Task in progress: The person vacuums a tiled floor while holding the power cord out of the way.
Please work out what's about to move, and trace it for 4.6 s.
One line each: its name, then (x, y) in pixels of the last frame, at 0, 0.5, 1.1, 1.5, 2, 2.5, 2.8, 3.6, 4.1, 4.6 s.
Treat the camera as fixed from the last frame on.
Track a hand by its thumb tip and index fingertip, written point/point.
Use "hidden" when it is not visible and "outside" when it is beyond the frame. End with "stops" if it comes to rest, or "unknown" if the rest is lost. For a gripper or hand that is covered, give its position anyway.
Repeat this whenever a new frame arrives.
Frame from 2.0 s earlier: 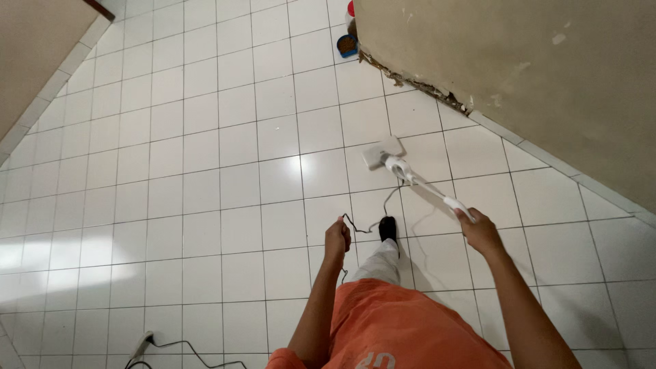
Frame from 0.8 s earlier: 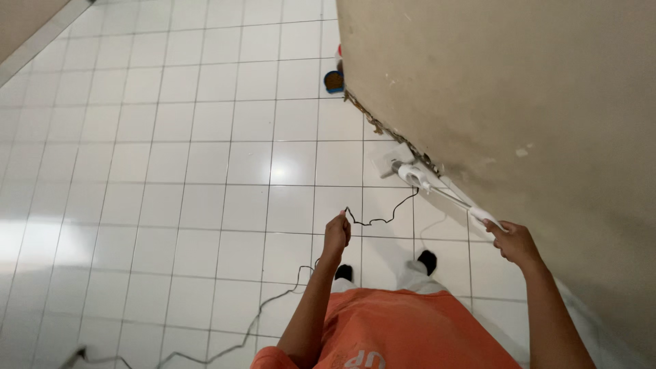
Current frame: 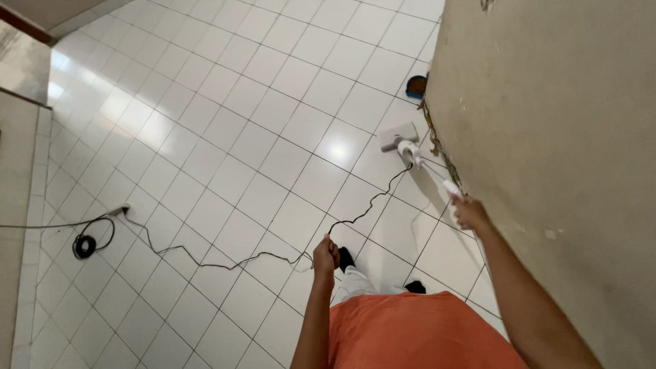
white stick vacuum cleaner: (411, 153) (434, 198) (438, 174) (420, 160) (385, 145) (375, 133) (383, 142) (304, 120) (279, 80) (252, 48)
black vacuum power cord: (308, 256) (317, 251) (327, 236) (313, 210) (310, 200) (321, 212) (313, 212) (250, 222) (230, 188) (219, 157)
left hand: (326, 235)/(327, 252) (346, 210)/(347, 227) (358, 197)/(358, 213) (339, 180)/(339, 194) (328, 185)/(331, 200) (339, 208)/(348, 219) (329, 209)/(340, 220) (262, 200)/(270, 209) (238, 165)/(246, 173) (228, 134)/(236, 139)
right hand: (452, 197)/(454, 206) (508, 233)/(511, 246) (486, 213)/(488, 228) (466, 192)/(474, 205) (443, 173)/(455, 181) (427, 170)/(433, 175) (425, 145)/(436, 155) (351, 129)/(356, 118) (320, 77)/(326, 70) (288, 45)/(293, 39)

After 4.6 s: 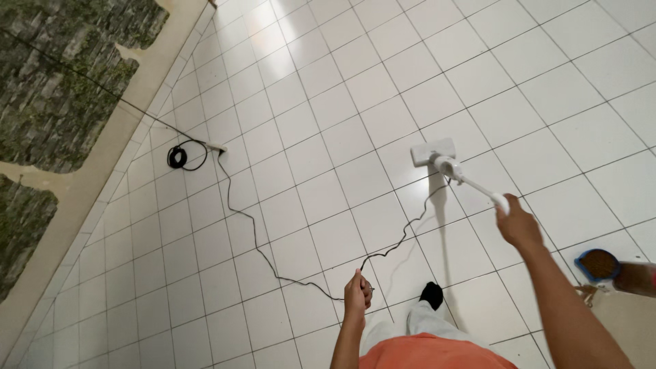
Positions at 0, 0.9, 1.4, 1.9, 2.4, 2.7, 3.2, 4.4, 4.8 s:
white stick vacuum cleaner: (449, 168) (493, 257) (495, 232) (495, 229) (498, 205) (489, 203) (454, 274) (394, 328) outside
black vacuum power cord: (331, 297) (332, 287) (326, 277) (322, 277) (319, 283) (313, 289) (300, 293) (262, 344) (257, 365)
left hand: (356, 270)/(361, 287) (401, 225)/(396, 241) (387, 234)/(382, 250) (378, 239)/(373, 255) (376, 245)/(370, 262) (369, 252)/(363, 268) (356, 256)/(350, 273) (278, 354)/outside outside
right hand: (498, 207)/(508, 197) (560, 317)/(555, 323) (536, 300)/(532, 304) (541, 290)/(535, 297) (544, 257)/(541, 265) (492, 275)/(497, 277) (504, 354)/(513, 353) outside outside

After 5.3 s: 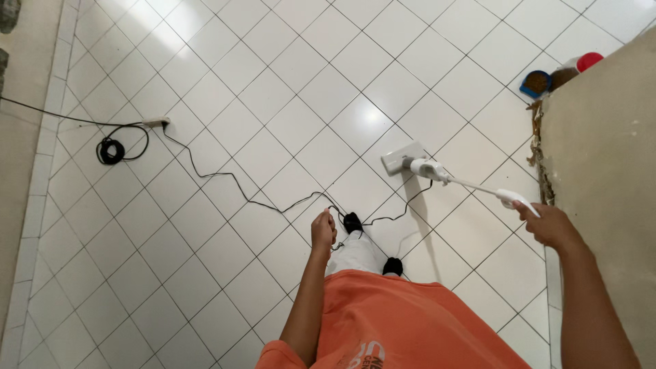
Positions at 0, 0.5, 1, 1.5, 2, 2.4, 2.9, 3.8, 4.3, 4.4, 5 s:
white stick vacuum cleaner: (430, 170) (386, 103) (366, 87) (417, 155) (394, 177) (319, 171) (261, 182) (235, 199) (309, 226) (329, 235) (396, 313)
black vacuum power cord: (323, 195) (296, 171) (304, 177) (343, 195) (336, 216) (309, 219) (262, 229) (244, 257) (310, 285) (321, 294) outside
left hand: (326, 209)/(329, 222) (311, 182)/(314, 195) (312, 203)/(321, 214) (328, 231)/(339, 240) (330, 247)/(342, 256) (302, 256)/(314, 263) (256, 261)/(269, 268) (263, 299)/(275, 305) (299, 326)/(312, 335) (308, 337)/(321, 346) outside
right hand: (514, 203)/(522, 221) (463, 122)/(474, 141) (403, 128)/(411, 145) (492, 162)/(515, 171) (465, 162)/(491, 169) (388, 163)/(406, 170) (317, 171)/(337, 174) (296, 187)/(314, 192) (386, 221)/(407, 224) (410, 232)/(432, 236) (472, 333)/(497, 346)

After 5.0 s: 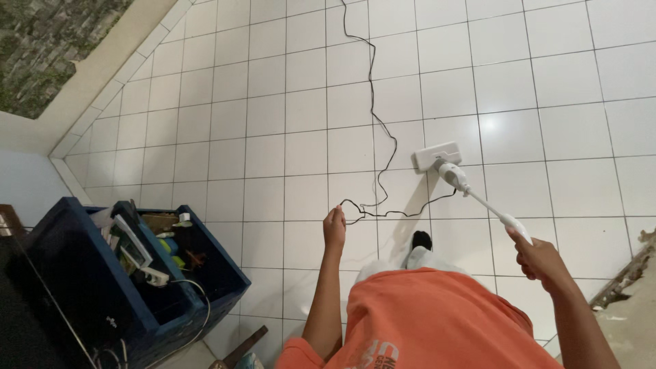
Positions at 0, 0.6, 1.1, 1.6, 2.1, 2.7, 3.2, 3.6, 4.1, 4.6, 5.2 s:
white stick vacuum cleaner: (454, 176) (383, 253) (366, 209) (347, 126) (368, 146) (355, 121) (327, 172) (310, 237) (312, 258) (377, 206) (437, 138)
black vacuum power cord: (381, 201) (302, 267) (293, 248) (309, 203) (316, 188) (296, 184) (262, 202) (257, 221) (259, 216) (277, 189) (325, 142)
left hand: (337, 206)/(341, 222) (272, 283)/(276, 300) (276, 279)/(281, 294) (285, 232)/(291, 244) (282, 195)/(288, 200) (279, 204)/(288, 208) (241, 223)/(245, 229) (237, 226)/(233, 233) (242, 225)/(238, 234) (263, 195)/(268, 203) (303, 146)/(309, 154)
right hand: (510, 229)/(523, 253) (439, 293)/(451, 317) (424, 249)/(434, 270) (387, 167)/(398, 188) (429, 189)/(430, 208) (387, 158)/(385, 168) (343, 238)/(342, 244) (333, 311)/(333, 320) (330, 312)/(329, 314) (376, 269)/(374, 277) (434, 199)/(429, 212)

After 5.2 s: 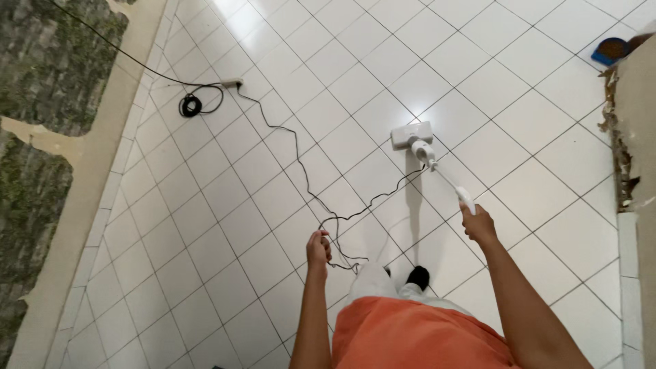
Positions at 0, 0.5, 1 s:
white stick vacuum cleaner: (424, 154) (424, 149) (393, 86)
black vacuum power cord: (335, 216) (329, 187) (306, 157)
left hand: (317, 232)/(327, 236) (344, 183)/(346, 193) (325, 151)/(328, 160)
right hand: (462, 203)/(464, 217) (477, 194)/(486, 181) (443, 108)/(452, 100)

